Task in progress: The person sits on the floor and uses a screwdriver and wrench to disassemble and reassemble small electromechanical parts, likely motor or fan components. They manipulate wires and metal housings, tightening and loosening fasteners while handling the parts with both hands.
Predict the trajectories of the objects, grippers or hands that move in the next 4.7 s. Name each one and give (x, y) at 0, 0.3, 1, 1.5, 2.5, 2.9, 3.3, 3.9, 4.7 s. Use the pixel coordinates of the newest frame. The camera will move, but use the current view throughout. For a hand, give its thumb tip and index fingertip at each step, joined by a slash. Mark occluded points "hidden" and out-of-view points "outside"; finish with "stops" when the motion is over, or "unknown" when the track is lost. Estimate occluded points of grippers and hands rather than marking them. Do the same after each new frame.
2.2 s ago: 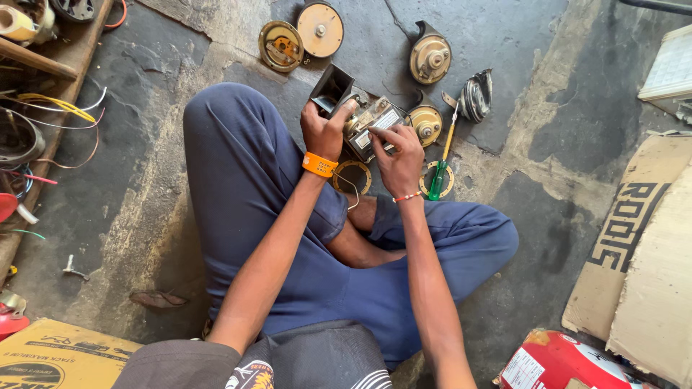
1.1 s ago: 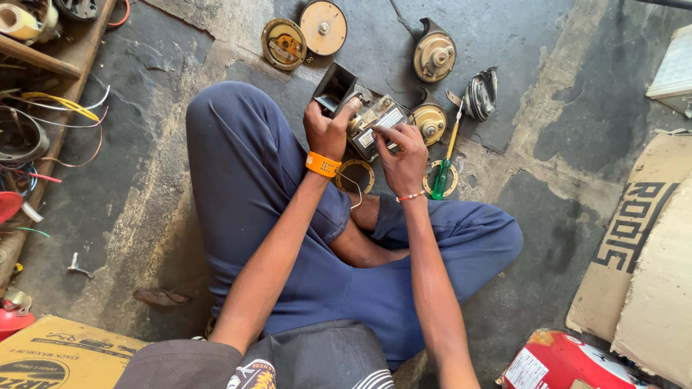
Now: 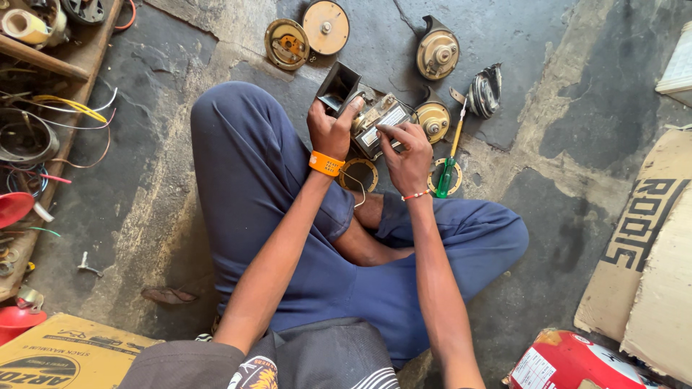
black trumpet horn with metal back and green trim: (345, 95) (346, 95) (346, 95) (345, 94) (346, 96) (347, 96) (346, 101) (381, 114) (382, 113)
screwdriver with green handle and yellow shaft: (452, 153) (452, 153) (452, 153) (452, 153) (452, 153) (452, 153) (455, 154) (480, 159) (424, 179)
left hand: (359, 98)/(352, 93) (359, 98)/(351, 92) (360, 98)/(352, 94) (360, 97)/(351, 95) (360, 98)/(352, 97) (361, 99)/(352, 98) (358, 99)/(353, 88) (386, 101)/(391, 100) (389, 109)/(397, 107)
right hand: (380, 134)/(380, 125) (379, 133)/(379, 125) (378, 134)/(378, 125) (380, 133)/(380, 124) (378, 134)/(378, 126) (379, 135)/(379, 126) (449, 163)/(470, 163) (476, 194)/(477, 177) (441, 213)/(441, 195)

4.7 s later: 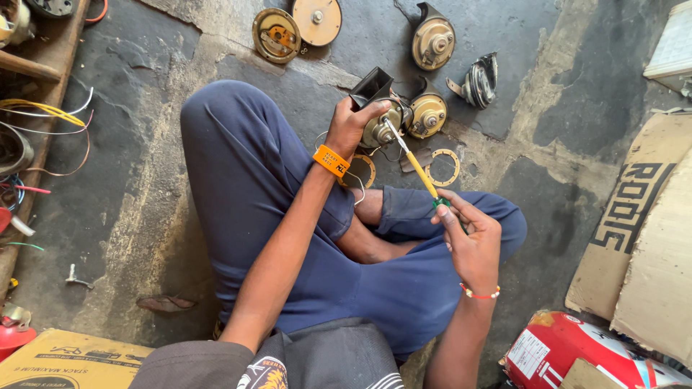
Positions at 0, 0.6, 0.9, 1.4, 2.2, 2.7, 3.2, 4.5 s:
black trumpet horn with metal back and green trim: (376, 108) (379, 108) (384, 110) (383, 107) (383, 109) (334, 91) stops
screwdriver with green handle and yellow shaft: (423, 176) (426, 184) (427, 198) (424, 195) (419, 186) (461, 137) (461, 147) (461, 147)
left hand: (384, 103)/(391, 101) (391, 109)/(395, 104) (396, 117)/(397, 107) (394, 119)/(391, 112) (393, 114)/(391, 110) (344, 86)/(344, 74) (348, 88)/(342, 79) (349, 90)/(344, 92)
right hand: (440, 209)/(439, 190) (443, 216)/(438, 195) (455, 217)/(428, 205) (452, 215)/(429, 200) (439, 211)/(431, 191) (444, 143)/(461, 144) (401, 152)/(408, 147) (382, 128)/(381, 121)

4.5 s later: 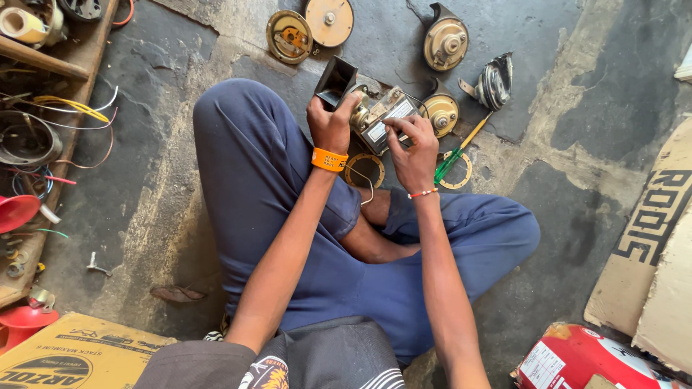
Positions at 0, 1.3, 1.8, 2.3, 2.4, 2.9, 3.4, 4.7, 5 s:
right hand: (388, 129)/(387, 121) (387, 128)/(386, 121) (387, 128)/(387, 121) (386, 128)/(386, 121) (386, 130)/(384, 122) (386, 129)/(384, 121) (386, 129)/(385, 121) (407, 136)/(405, 129) (460, 150)/(474, 150)

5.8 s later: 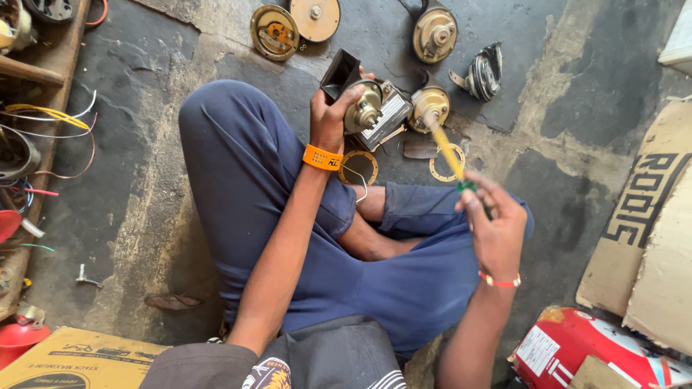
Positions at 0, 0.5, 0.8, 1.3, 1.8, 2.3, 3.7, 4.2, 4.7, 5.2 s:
black trumpet horn with metal back and green trim: (354, 95) (358, 93) (360, 92) (361, 92) (361, 92) (360, 92) (360, 93) (361, 93) (370, 94) (374, 97)
screwdriver with green handle and yellow shaft: (452, 160) (418, 170) (419, 171) (418, 170) (419, 171) (421, 167) (423, 167) (423, 163) (420, 171) (421, 182)
left hand: (359, 88)/(361, 72) (371, 94)/(376, 82) (372, 94)/(377, 84) (373, 93)/(377, 82) (374, 94)/(378, 85) (372, 95)/(377, 84) (372, 96)/(377, 83) (374, 96)/(378, 85) (383, 104)/(380, 102) (387, 109)/(379, 102)
right hand: (465, 197)/(468, 174) (432, 202)/(436, 179) (438, 201)/(435, 181) (433, 202)/(438, 179) (434, 202)/(439, 179) (442, 201)/(441, 180) (446, 200)/(444, 180) (449, 197)/(441, 177) (439, 208)/(435, 178) (432, 211)/(433, 188)

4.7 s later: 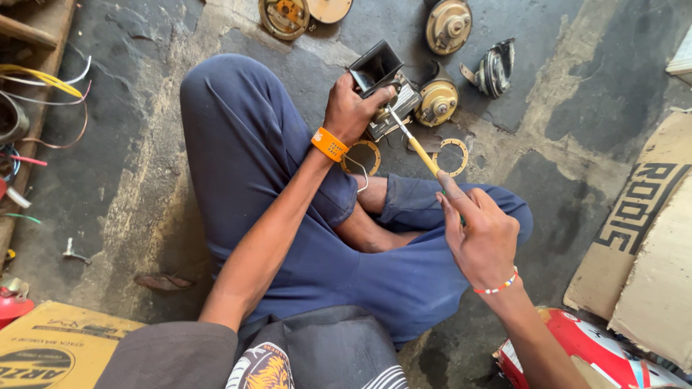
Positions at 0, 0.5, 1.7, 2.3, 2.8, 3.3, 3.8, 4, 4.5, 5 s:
black trumpet horn with metal back and green trim: (377, 78) (381, 83) (346, 65) (346, 62) (348, 63) (349, 62) (349, 62) (346, 64) (347, 73) (377, 54)
screwdriver with green handle and yellow shaft: (426, 160) (426, 172) (471, 113) stops
left hand: (390, 90)/(386, 88) (393, 95)/(385, 88) (359, 69)/(354, 69) (361, 68)/(354, 66) (361, 68)/(354, 68) (361, 67)/(354, 67) (360, 68)/(352, 67) (356, 67)/(351, 56) (324, 55)/(338, 35) (346, 51)/(369, 34)
right hand: (443, 199)/(441, 169) (435, 202)/(438, 179) (404, 119)/(405, 110) (392, 108)/(391, 101) (389, 110)/(388, 102) (389, 109)/(388, 102) (387, 109)/(386, 102) (394, 109)/(393, 103) (407, 128)/(405, 129) (405, 116)/(401, 108)

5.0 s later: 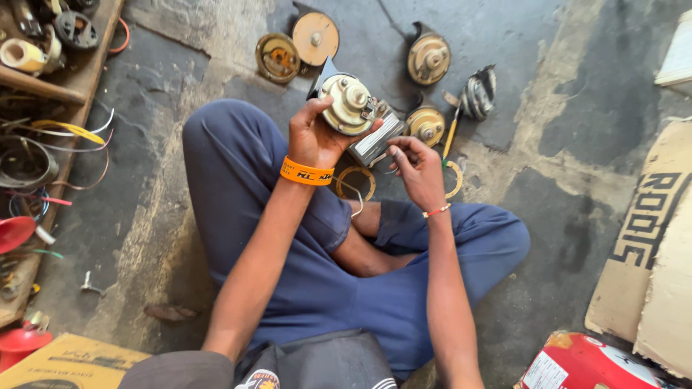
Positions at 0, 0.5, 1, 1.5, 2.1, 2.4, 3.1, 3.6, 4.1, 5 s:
black trumpet horn with metal back and green trim: (344, 100) outside outside outside (188, 15) stops
brass and black round horn: (425, 125) (425, 125) (425, 125) (425, 125) (425, 125) (425, 125) (425, 125) (429, 126) (429, 131) (450, 119)
left hand: (326, 98)/(348, 82) (341, 6)/outside outside outside outside (202, 8)/outside (336, 133)/(315, 88) (391, 92)/(381, 67) (406, 95)/(400, 72) (439, 125)/(435, 117)
right hand: (393, 150)/(389, 142) (404, 143)/(398, 138) (403, 140)/(398, 137) (400, 142)/(396, 138) (399, 146)/(400, 141) (403, 145)/(402, 140) (429, 142)/(426, 138) (420, 149)/(457, 117) (419, 146)/(448, 120) (429, 151)/(466, 109)

